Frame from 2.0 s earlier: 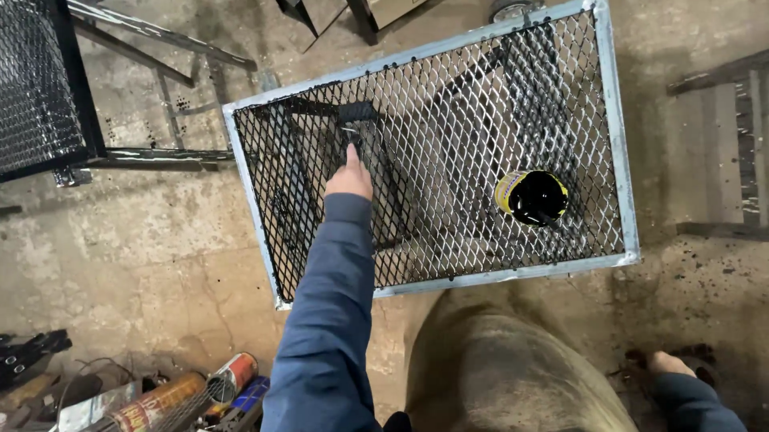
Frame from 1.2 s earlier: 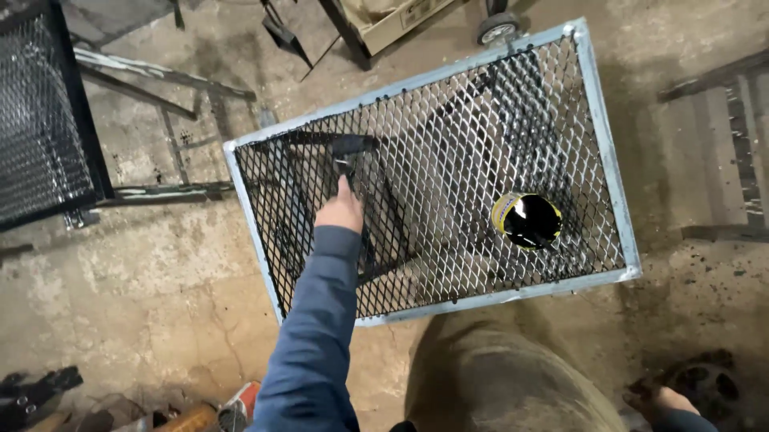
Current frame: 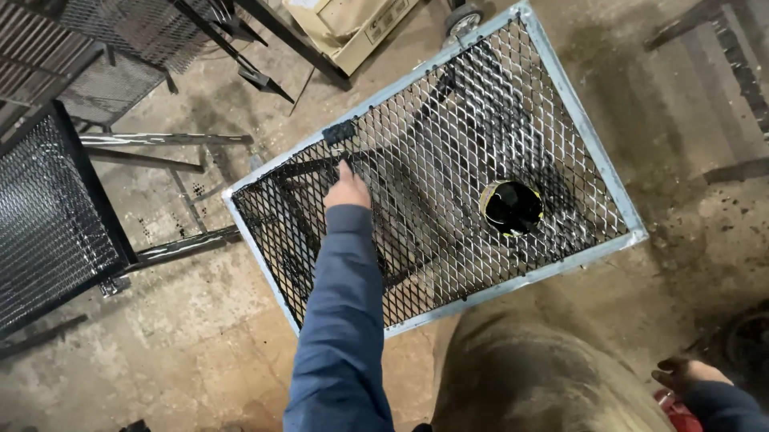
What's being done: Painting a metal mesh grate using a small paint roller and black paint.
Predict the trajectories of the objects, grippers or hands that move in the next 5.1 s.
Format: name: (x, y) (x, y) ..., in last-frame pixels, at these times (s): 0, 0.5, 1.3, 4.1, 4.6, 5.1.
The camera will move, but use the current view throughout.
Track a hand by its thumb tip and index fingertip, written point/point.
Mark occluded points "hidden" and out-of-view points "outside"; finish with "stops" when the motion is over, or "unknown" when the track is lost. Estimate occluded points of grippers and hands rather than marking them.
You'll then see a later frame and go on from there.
small paint roller: (341, 148) (352, 156) (360, 150) (373, 173) (364, 191) (370, 231)
left hand: (358, 180)/(342, 165) (371, 187)/(354, 171) (375, 176)/(359, 161) (392, 204)/(373, 192) (387, 210)/(367, 202) (385, 262)/(367, 243)

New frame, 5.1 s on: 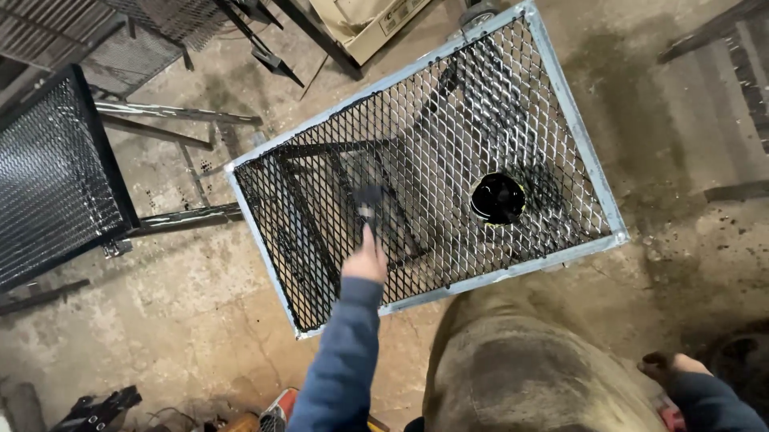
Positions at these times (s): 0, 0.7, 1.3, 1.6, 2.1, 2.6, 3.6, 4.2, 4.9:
small paint roller: (367, 211) (402, 225) (419, 244) (424, 240) (421, 246) (417, 274) (416, 272) (380, 266) (445, 259)
left hand: (379, 242)/(364, 223) (411, 263)/(395, 237) (438, 274)/(415, 252) (447, 276)/(425, 255) (442, 282)/(421, 262) (391, 312)/(400, 289) (369, 297)/(389, 278) (336, 293)/(357, 273) (402, 286)/(425, 268)
right hand: (635, 366)/(645, 360) (624, 363)/(634, 357) (676, 346)/(681, 337) (737, 326)/(738, 316) (690, 328)/(691, 318) (614, 366)/(621, 359) (597, 386)/(605, 381) (596, 377)/(605, 369) (585, 394)/(595, 389)

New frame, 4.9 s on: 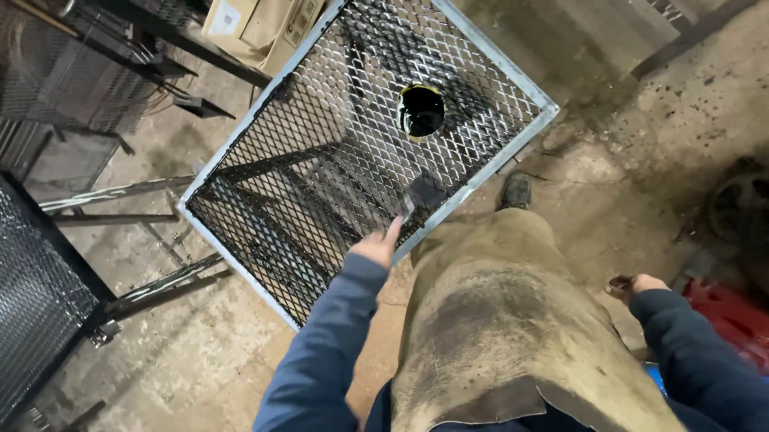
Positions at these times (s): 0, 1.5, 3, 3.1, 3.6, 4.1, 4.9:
small paint roller: (411, 204) (405, 221) (395, 149) (390, 145) (362, 120) (398, 171) (350, 133)
yellow can of black paint: (422, 110) (422, 110) (601, 90) (605, 91) (607, 90) (596, 90) (572, 104)
black-handled paintbrush: hidden hidden (646, 89) (651, 91) (655, 86) (645, 85) (623, 98)
left hand: (381, 246)/(396, 220) (394, 265)/(393, 238) (432, 174)/(403, 167) (427, 170)/(400, 164) (393, 145)/(369, 139) (423, 197)/(399, 186) (384, 157)/(360, 152)
right hand: (606, 292)/(614, 285) (488, 166)/(494, 112) (593, 139)/(576, 82) (599, 140)/(582, 82) (597, 140)/(579, 79) (591, 138)/(569, 79) (572, 148)/(552, 91)

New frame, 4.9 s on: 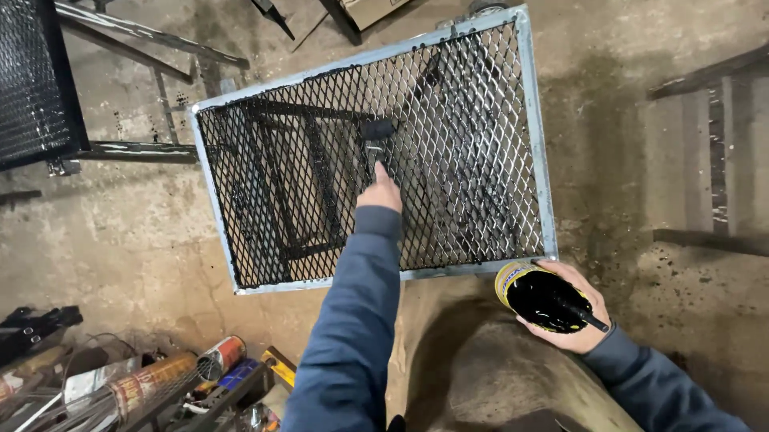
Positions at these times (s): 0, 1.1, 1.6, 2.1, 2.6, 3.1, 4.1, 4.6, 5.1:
small paint roller: (376, 145) (362, 90) (366, 98) (366, 122) (372, 102) (386, 78) (386, 89) (390, 156) (384, 238)
yellow can of black paint: (542, 298) (549, 285) (543, 281) (547, 281) (554, 278) (560, 283) (571, 284) (573, 284) (563, 285)
black-handled paintbrush: (584, 316) (589, 307) (582, 304) (585, 305) (593, 304) (597, 308) (611, 308) (613, 309) (602, 310)
left hand: (391, 186)/(374, 168) (374, 126)/(361, 109) (371, 127)/(359, 109) (370, 156)/(360, 133) (381, 130)/(370, 113) (398, 115)/(385, 99) (397, 132)/(382, 113) (404, 188)/(385, 165) (389, 275)/(375, 248)
right hand: (523, 318)/(542, 265) (526, 304)/(548, 260) (519, 302)/(541, 261) (522, 300)/(543, 261) (527, 299)/(556, 256) (534, 302)/(562, 256) (545, 305)/(572, 261) (544, 303)/(569, 261) (536, 305)/(564, 261)

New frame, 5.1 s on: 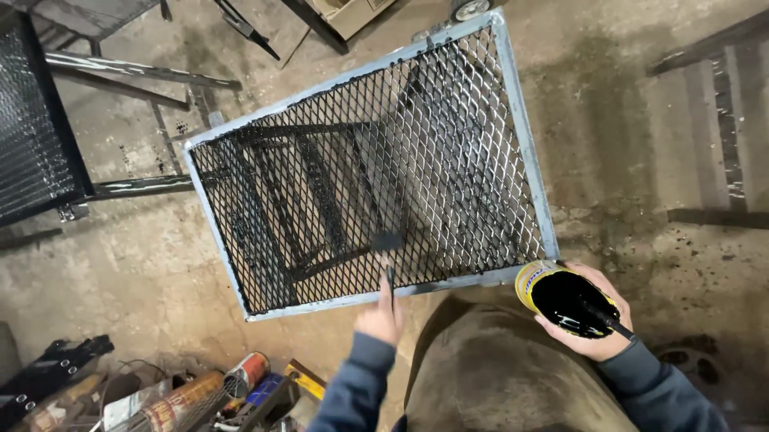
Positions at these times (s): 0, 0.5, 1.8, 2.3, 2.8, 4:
small paint roller: (386, 257) (359, 126) (369, 254) (342, 396) outside outside
yellow can of black paint: (566, 300) (566, 321) (585, 342) (453, 377) outside outside
black-handled paintbrush: (610, 323) (606, 349) (632, 361) (483, 374) outside outside
left hand: (394, 294)/(377, 268) (375, 166)/(358, 146) (379, 292)/(362, 275) (362, 431)/(342, 420) outside outside
right hand: (541, 321)/(566, 273) (537, 336)/(566, 295) (565, 367)/(572, 321) (461, 405)/(437, 359) outside outside

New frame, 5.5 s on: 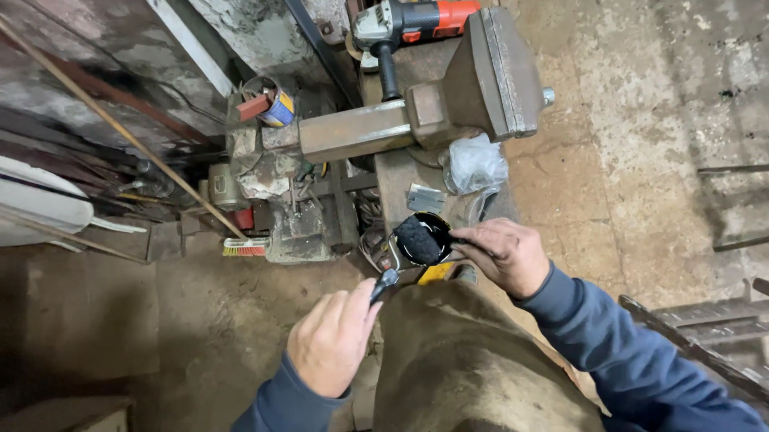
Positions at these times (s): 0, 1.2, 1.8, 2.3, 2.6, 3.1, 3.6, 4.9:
small paint roller: (399, 254) (417, 241) stops
left hand: (375, 304)/(367, 278) (415, 262)/(406, 264) (406, 260)/(405, 260) stops
right hand: (460, 250)/(457, 235) (480, 256)/(470, 236) (480, 255)/(470, 235) (477, 254)/(469, 235) (478, 254)/(468, 235) (478, 254)/(469, 234) (489, 262)/(479, 238) (485, 262)/(475, 240)

